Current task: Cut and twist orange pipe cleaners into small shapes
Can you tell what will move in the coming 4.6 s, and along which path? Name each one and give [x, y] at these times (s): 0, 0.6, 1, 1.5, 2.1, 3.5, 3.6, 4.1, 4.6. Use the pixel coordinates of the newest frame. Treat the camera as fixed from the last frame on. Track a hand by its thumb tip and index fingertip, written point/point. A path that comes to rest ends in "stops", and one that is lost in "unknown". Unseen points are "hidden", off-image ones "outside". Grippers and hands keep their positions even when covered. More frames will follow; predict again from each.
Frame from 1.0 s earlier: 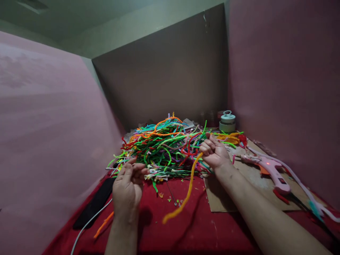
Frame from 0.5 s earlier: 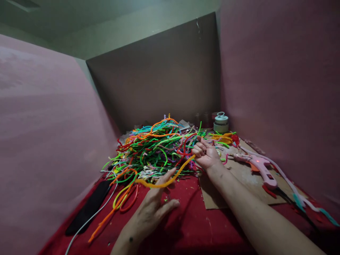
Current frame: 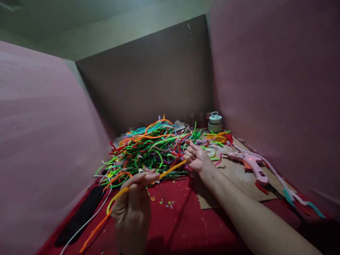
orange pipe cleaner: [159, 177] [174, 180] [170, 152] [158, 154] [159, 171] [156, 171] [156, 170] [154, 169] [159, 152]
left hand: [136, 185]/[144, 176] [164, 154]/[169, 151] [173, 154]/[176, 158] [144, 142]/[148, 144] [141, 145]/[145, 148] [142, 148]/[146, 149] [142, 147]/[146, 149] [135, 147]/[138, 148] [157, 153]/[159, 152]
right hand: [190, 142]/[188, 142] [177, 149]/[174, 150] [173, 154]/[167, 147] [165, 163]/[165, 162] [163, 176]/[164, 182] [159, 174]/[159, 178] [158, 175]/[158, 179] [158, 174]/[154, 180] [163, 163]/[160, 169]

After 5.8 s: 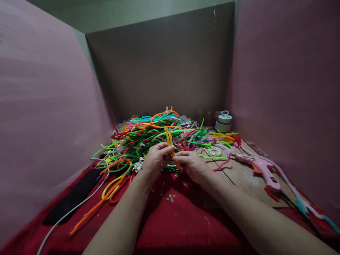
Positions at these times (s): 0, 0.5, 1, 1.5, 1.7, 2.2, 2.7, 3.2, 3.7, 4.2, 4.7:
orange pipe cleaner: [171, 145] [172, 144] [174, 144] [174, 150] [174, 153] [167, 160] [165, 150] [175, 146] [181, 145] [176, 152] [173, 171]
left hand: [175, 147]/[173, 150] [175, 147]/[173, 150] [177, 149]/[177, 150] [176, 156]/[175, 158] [174, 159]/[170, 164] [174, 155]/[168, 161] [176, 155]/[176, 154] [176, 151]/[172, 158] [176, 151]/[179, 151] [172, 152]/[172, 158] [177, 154]/[174, 159]
right hand: [173, 159]/[174, 160] [174, 158]/[174, 160] [176, 155]/[177, 157] [177, 161]/[177, 161] [176, 163]/[176, 164] [180, 155]/[177, 160] [177, 155]/[177, 159] [176, 156]/[175, 161] [177, 152]/[179, 156] [182, 149]/[178, 150] [176, 162]/[176, 167]

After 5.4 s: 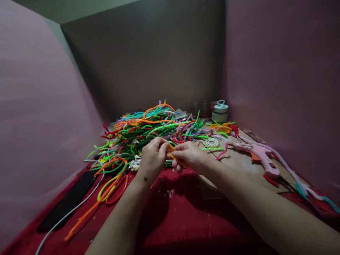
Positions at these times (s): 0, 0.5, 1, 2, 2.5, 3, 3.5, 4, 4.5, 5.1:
orange pipe cleaner: [173, 152] [169, 146] [168, 148] [169, 148] [176, 160] [181, 139] [183, 141] [180, 140] [174, 142] [174, 146]
left hand: [167, 144]/[168, 147] [165, 141]/[166, 143] [166, 141]/[164, 146] [170, 142]/[170, 148] [173, 145]/[169, 153] [179, 148]/[177, 155] [176, 146]/[178, 146] [178, 150]/[184, 149] [168, 145]/[169, 143] [171, 152]/[173, 155]
right hand: [171, 155]/[171, 158] [170, 151]/[170, 158] [168, 153]/[168, 161] [169, 154]/[168, 162] [167, 156]/[167, 161] [178, 138]/[175, 140] [182, 136]/[182, 136] [180, 140]/[178, 138] [175, 150]/[174, 150] [176, 152]/[175, 150]

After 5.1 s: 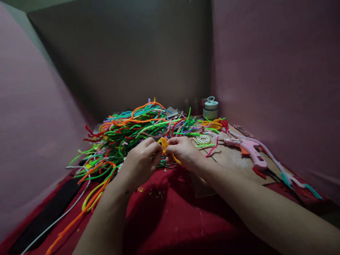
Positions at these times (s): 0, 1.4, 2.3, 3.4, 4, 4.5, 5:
left hand: [161, 153]/[163, 155] [167, 150]/[162, 150] [168, 149]/[164, 151] [168, 156]/[168, 155] [167, 147]/[169, 155] [168, 148]/[170, 154] [166, 146]/[167, 148]
right hand: [166, 152]/[165, 150] [163, 150]/[161, 149] [165, 146]/[164, 146] [164, 141]/[166, 143] [166, 137]/[169, 141] [169, 134]/[170, 136] [167, 134]/[167, 138]

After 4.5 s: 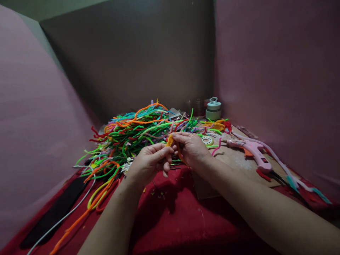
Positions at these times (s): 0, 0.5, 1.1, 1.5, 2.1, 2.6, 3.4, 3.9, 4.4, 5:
orange pipe cleaner: [171, 142] [169, 142] [161, 136] [158, 134] [160, 138] [167, 138] [170, 149] [171, 150] [171, 145] [167, 149]
left hand: [170, 149]/[172, 155] [168, 147]/[169, 149] [158, 142]/[157, 142] [161, 145]/[159, 146] [163, 148]/[161, 147] [167, 147]/[166, 143] [172, 153]/[169, 155] [168, 157]/[164, 158] [173, 151]/[172, 154] [171, 156]/[164, 161]
right hand: [171, 136]/[172, 137] [169, 135]/[169, 139] [163, 154]/[165, 154] [168, 136]/[170, 136] [169, 144]/[168, 147] [166, 146]/[165, 147] [165, 144]/[167, 145] [167, 141]/[171, 144] stops

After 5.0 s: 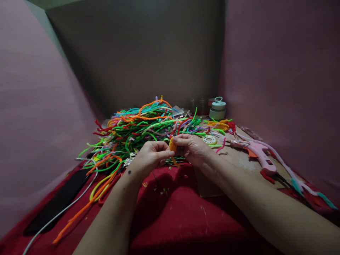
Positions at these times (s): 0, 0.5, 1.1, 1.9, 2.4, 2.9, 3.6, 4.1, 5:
orange pipe cleaner: [172, 146] [173, 148] [173, 142] [169, 149] [166, 153] [167, 146] [167, 147] [167, 152] [173, 139]
left hand: [176, 152]/[168, 157] [175, 153]/[170, 158] [170, 144]/[167, 145] [168, 149]/[168, 152] [167, 145]/[166, 150] [169, 142]/[166, 149] [170, 143]/[165, 150] [167, 145]/[164, 151] [171, 149]/[170, 155]
right hand: [173, 140]/[177, 141] [172, 139]/[175, 141] [167, 142]/[168, 145] [163, 157]/[167, 160] [165, 153]/[165, 158] [167, 147]/[169, 151] [165, 151]/[169, 155] [165, 157]/[170, 160] [170, 143]/[175, 149]

